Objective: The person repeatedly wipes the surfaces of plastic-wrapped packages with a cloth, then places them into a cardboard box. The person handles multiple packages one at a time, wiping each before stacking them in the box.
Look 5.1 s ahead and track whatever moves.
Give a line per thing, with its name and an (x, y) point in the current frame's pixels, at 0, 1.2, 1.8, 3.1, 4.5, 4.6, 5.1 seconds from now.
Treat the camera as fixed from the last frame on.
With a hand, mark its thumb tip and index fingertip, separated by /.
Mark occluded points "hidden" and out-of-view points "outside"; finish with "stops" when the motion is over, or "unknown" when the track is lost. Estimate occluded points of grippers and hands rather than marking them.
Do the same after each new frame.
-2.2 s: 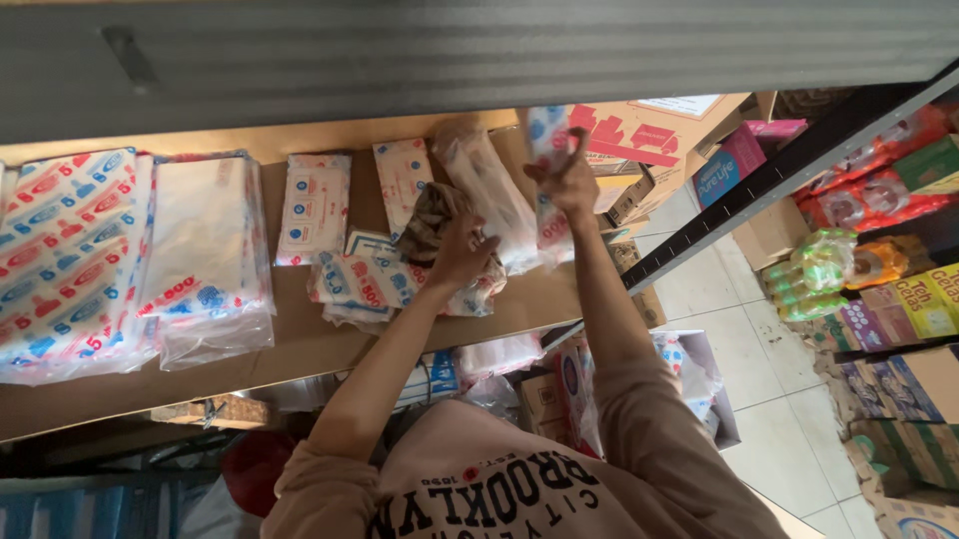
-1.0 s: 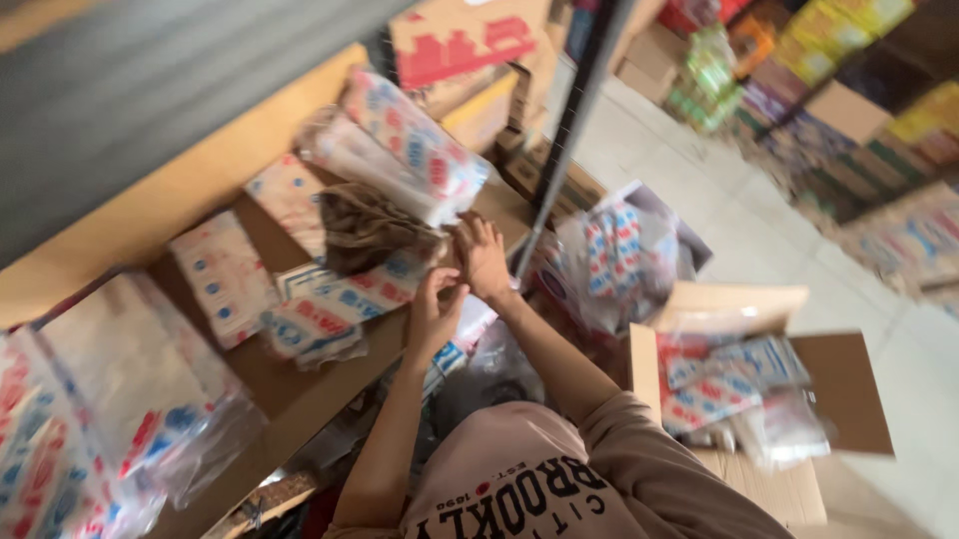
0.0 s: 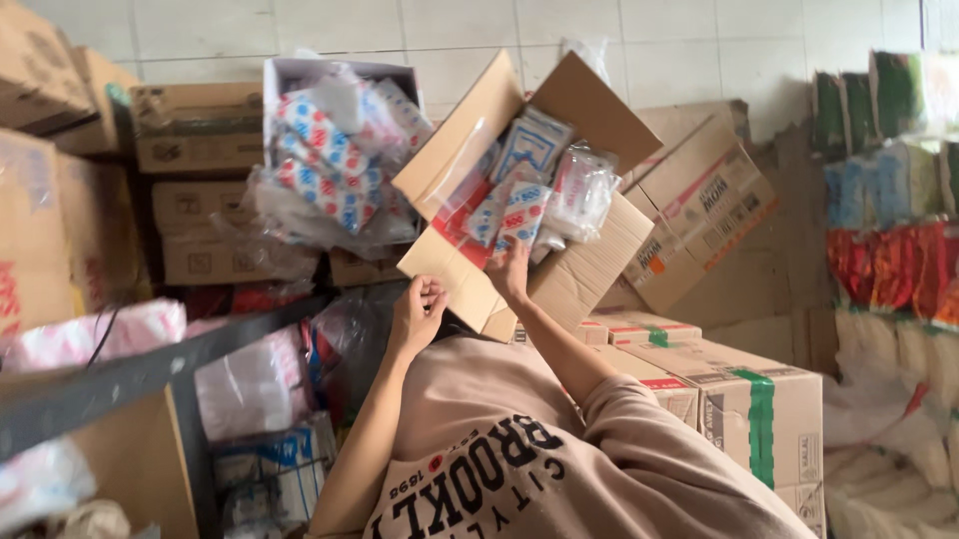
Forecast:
bundle of red plastic bag packs: (465, 214) (465, 214) (448, 206) (467, 233) outside outside outside
short red-and-blue printed bag pack: (514, 214) (491, 212) (501, 193) hidden hidden hidden hidden
left hand: (445, 294)/(438, 283) (456, 275)/(449, 268) (451, 282)/(442, 275) (409, 260)/(403, 252) outside outside outside
right hand: (489, 256)/(505, 231) (490, 230)/(490, 226) (458, 204)/(449, 194) (497, 223)/(496, 223) (205, 532)/(140, 483) outside/(129, 506) (144, 512)/(96, 503)

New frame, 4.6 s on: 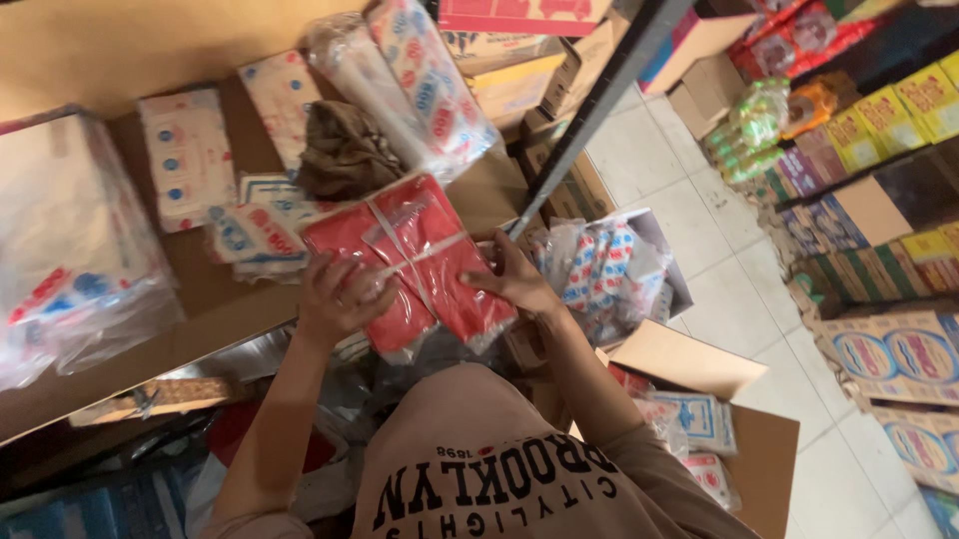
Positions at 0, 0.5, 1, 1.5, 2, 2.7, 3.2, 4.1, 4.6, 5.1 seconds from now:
brown patterned cloth: (345, 151) (345, 151) (345, 151) (345, 151) (357, 119) (184, 236) (210, 249) (455, 101) (272, 202) (290, 241)
bundle of red plastic bag packs: (408, 265) (360, 227) (354, 218) (250, 294) (241, 281) (262, 263) (275, 264) (318, 225) (304, 247) (318, 193)
thin red-and-blue printed bag pack: (270, 231) (270, 231) (270, 231) (285, 216) (97, 344) stops
left hand: (384, 280)/(388, 280) (349, 280)/(353, 233) (371, 253)/(314, 221) (242, 313)/(195, 307) (226, 300)/(189, 286) (229, 264)/(212, 247) (233, 248)/(228, 229) (329, 273)/(337, 252) (338, 284)/(325, 269) (346, 279)/(331, 269)
right hand: (465, 277)/(469, 241) (421, 242)/(433, 214) (393, 218)/(391, 196) (318, 221)/(316, 216) (364, 144)/(372, 69) (220, 253)/(183, 232) (245, 277)/(215, 255) (470, 103)/(482, 49) (300, 219)/(261, 200) (339, 271)/(293, 244)

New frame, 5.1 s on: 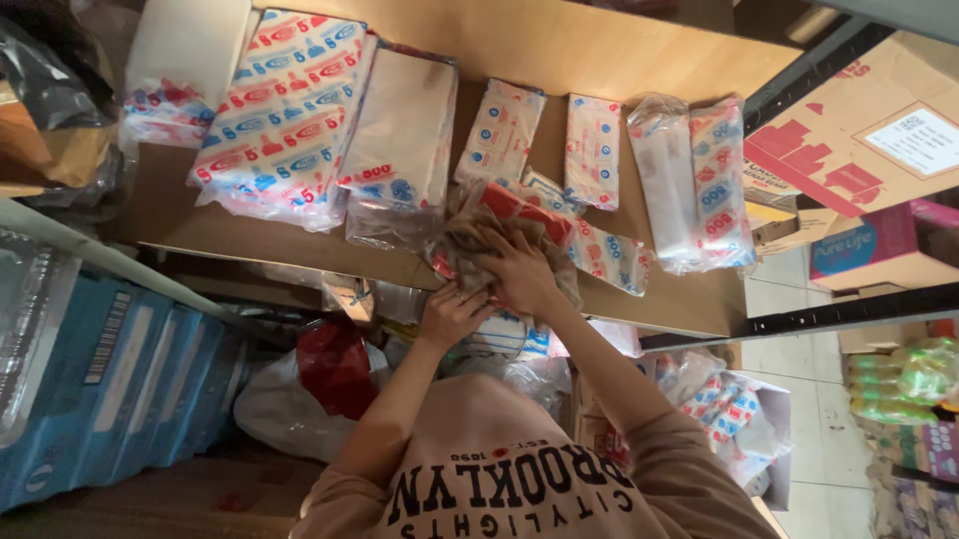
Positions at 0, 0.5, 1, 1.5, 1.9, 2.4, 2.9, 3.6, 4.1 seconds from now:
brown patterned cloth: (502, 255) (507, 207) (506, 250) (488, 243) (488, 243) (457, 222) (366, 292) stops
bundle of red plastic bag packs: (506, 232) (478, 262) (459, 253) (421, 279) (425, 291) (407, 283) (378, 277) (483, 279) (487, 286)
long red-and-blue printed bag pack: (721, 183) (721, 183) (721, 183) (621, 164) (629, 204) (590, 209) (558, 206) (524, 202) (524, 202)
long clear white bag pack: (665, 183) (665, 183) (665, 183) (665, 183) (590, 205) (554, 212) (519, 211) (479, 191) (479, 191)
small flat white printed bag pack: (593, 151) (593, 151) (593, 151) (593, 151) (593, 151) (516, 198) (480, 198) (435, 198) (435, 198)
small white bag pack with blue dots: (499, 135) (499, 135) (499, 135) (499, 135) (499, 135) (499, 135) (437, 193) (388, 208) (388, 208)
left hand: (491, 303)/(485, 291) (485, 305)/(480, 290) (469, 306)/(461, 294) (456, 337)/(448, 305) (443, 347)/(453, 311) (385, 313)/(376, 313) (313, 310)/(313, 294) (409, 262)/(423, 259) (460, 286)/(431, 264)
right hand: (494, 294)/(472, 261) (493, 219)/(474, 193) (503, 286)/(484, 265) (555, 176)/(588, 150) (616, 209)/(628, 216) (565, 227)/(573, 211) (539, 218)/(556, 199) (536, 309)/(551, 280) (588, 316)/(587, 303)

